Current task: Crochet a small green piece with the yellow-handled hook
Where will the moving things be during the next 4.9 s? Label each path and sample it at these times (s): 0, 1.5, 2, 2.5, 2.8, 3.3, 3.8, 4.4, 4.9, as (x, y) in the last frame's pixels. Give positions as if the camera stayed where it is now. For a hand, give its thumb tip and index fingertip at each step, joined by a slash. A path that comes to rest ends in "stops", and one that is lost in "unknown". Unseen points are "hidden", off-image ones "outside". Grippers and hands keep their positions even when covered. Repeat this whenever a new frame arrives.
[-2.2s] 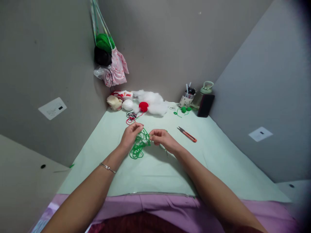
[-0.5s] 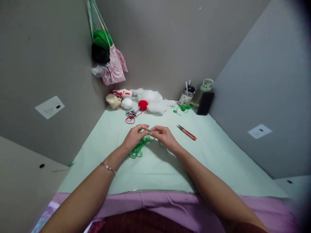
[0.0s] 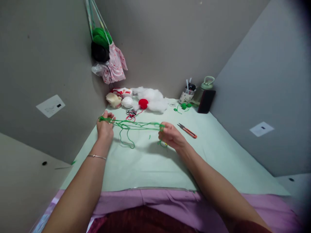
tangled green yarn: (127, 127) (143, 133) (144, 134) (144, 125) (146, 129) (141, 130) (122, 123) (138, 134) (130, 126)
left hand: (111, 108)/(111, 115) (142, 122)/(138, 109) (149, 128)/(144, 129) (109, 110)/(104, 109) (151, 129)/(148, 126) (140, 121)/(138, 125) (119, 108)/(119, 115) (142, 117)/(141, 122) (126, 110)/(125, 117)
right hand: (161, 129)/(163, 131) (155, 126)/(154, 131) (155, 126)/(155, 129) (164, 119)/(167, 124) (154, 127)/(154, 131) (155, 126)/(155, 129) (167, 120)/(167, 121) (147, 139)/(143, 128) (161, 124)/(160, 126)

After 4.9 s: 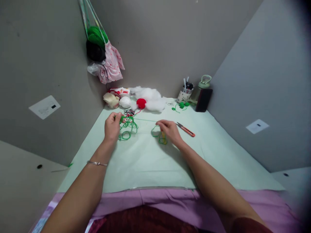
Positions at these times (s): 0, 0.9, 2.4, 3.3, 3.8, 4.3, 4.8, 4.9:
tangled green yarn: (127, 127) (125, 125) (133, 129) (139, 132) (145, 135) (138, 123) (106, 123) (105, 123)
left hand: (123, 111)/(122, 118) (116, 108)/(117, 114) (129, 112)/(131, 117) (139, 118)/(139, 123) (146, 129)/(142, 128) (120, 114)/(114, 113) (94, 106)/(95, 111) (95, 105)/(97, 110)
right hand: (158, 123)/(158, 126) (149, 134)/(150, 136) (137, 146)/(138, 144) (150, 128)/(150, 120) (151, 127)/(152, 129) (166, 115)/(168, 117) (164, 117)/(164, 116) (164, 117)/(164, 117)

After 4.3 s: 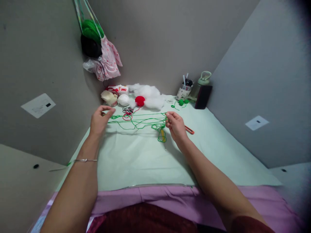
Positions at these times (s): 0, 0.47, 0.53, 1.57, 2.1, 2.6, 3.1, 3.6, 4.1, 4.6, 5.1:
tangled green yarn: (136, 121) (103, 121) (103, 121) (90, 116) (99, 120) (96, 119) (99, 121) (102, 121) (97, 119) (112, 120) (113, 121)
left hand: (117, 111)/(112, 111) (91, 103)/(92, 109) (92, 103)/(93, 108) (65, 100)/(68, 105) (84, 100)/(85, 104) (78, 99)/(78, 105) (78, 102)/(78, 107) (86, 103)/(86, 106) (74, 103)/(75, 106) (100, 105)/(102, 107) (103, 103)/(104, 108)
right hand: (165, 113)/(167, 115) (163, 114)/(163, 114) (163, 115)/(163, 114) (172, 110)/(172, 108) (143, 121)/(142, 118) (142, 113)/(142, 109) (180, 102)/(180, 99) (134, 127)/(131, 127) (177, 101)/(178, 100) (136, 118)/(133, 113) (141, 106)/(143, 113)

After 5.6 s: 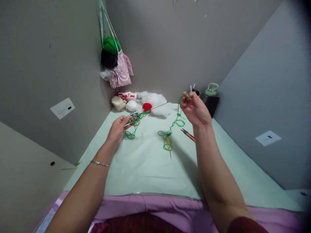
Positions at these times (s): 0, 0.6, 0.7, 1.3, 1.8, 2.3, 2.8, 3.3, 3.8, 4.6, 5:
tangled green yarn: (134, 124) (136, 118) (136, 119) (143, 133) (140, 135) (141, 134) (140, 134) (135, 132) (138, 139) stops
left hand: (133, 115)/(128, 120) (109, 112)/(108, 117) (112, 112)/(112, 114) (151, 130)/(148, 129) (145, 124)/(144, 126) (141, 123)/(141, 121) (142, 124)/(139, 123) (132, 116)/(131, 113) (147, 127)/(146, 123) (145, 125)/(141, 124) (145, 126)/(143, 126)
right hand: (190, 90)/(190, 97) (208, 91)/(208, 96) (200, 91)/(200, 98) (173, 99)/(174, 105) (149, 123)/(145, 117) (145, 125)/(146, 128) (145, 124)/(146, 125) (153, 119)/(154, 123) (147, 124)/(149, 127) (145, 126)/(148, 127) (143, 125)/(146, 128)

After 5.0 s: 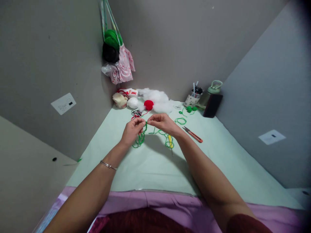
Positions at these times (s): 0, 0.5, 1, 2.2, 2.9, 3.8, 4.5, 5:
tangled green yarn: (140, 137) (140, 134) (143, 131) (142, 132) (142, 132) (142, 131) (141, 126) (156, 127)
left hand: (148, 123)/(145, 124) (142, 117)/(140, 114) (146, 122)/(143, 119) (145, 122)/(145, 123) (145, 122)/(145, 123) (146, 120)/(144, 122) (133, 114)/(134, 114) (120, 111)/(119, 111)
right hand: (146, 122)/(148, 125) (152, 116)/(153, 119) (150, 118)/(151, 123) (147, 120)/(149, 123) (146, 122)/(148, 125) (146, 121)/(149, 123) (155, 113)/(156, 115) (175, 101)/(175, 107)

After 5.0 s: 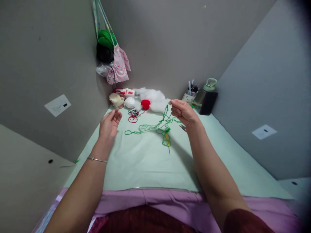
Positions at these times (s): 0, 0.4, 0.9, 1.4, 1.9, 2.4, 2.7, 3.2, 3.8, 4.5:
tangled green yarn: (152, 126) (151, 131) (137, 125) (127, 128) (136, 134) (134, 135) (136, 134) (136, 135) (141, 132) (142, 135)
left hand: (116, 111)/(116, 112) (150, 124)/(148, 122) (138, 115)/(136, 120) (126, 111)/(125, 116) (141, 117)/(140, 122) (144, 119)/(141, 125) (143, 120)/(140, 121) (144, 123)/(140, 124) (142, 123)/(141, 123) (141, 122)/(140, 124)
right hand: (169, 100)/(170, 106) (147, 118)/(148, 121) (178, 96)/(181, 101) (196, 97)/(195, 100) (142, 123)/(140, 123) (144, 117)/(145, 120) (144, 116)/(147, 118) (144, 120)/(146, 121) (142, 121)/(145, 121) (142, 121)/(143, 123)

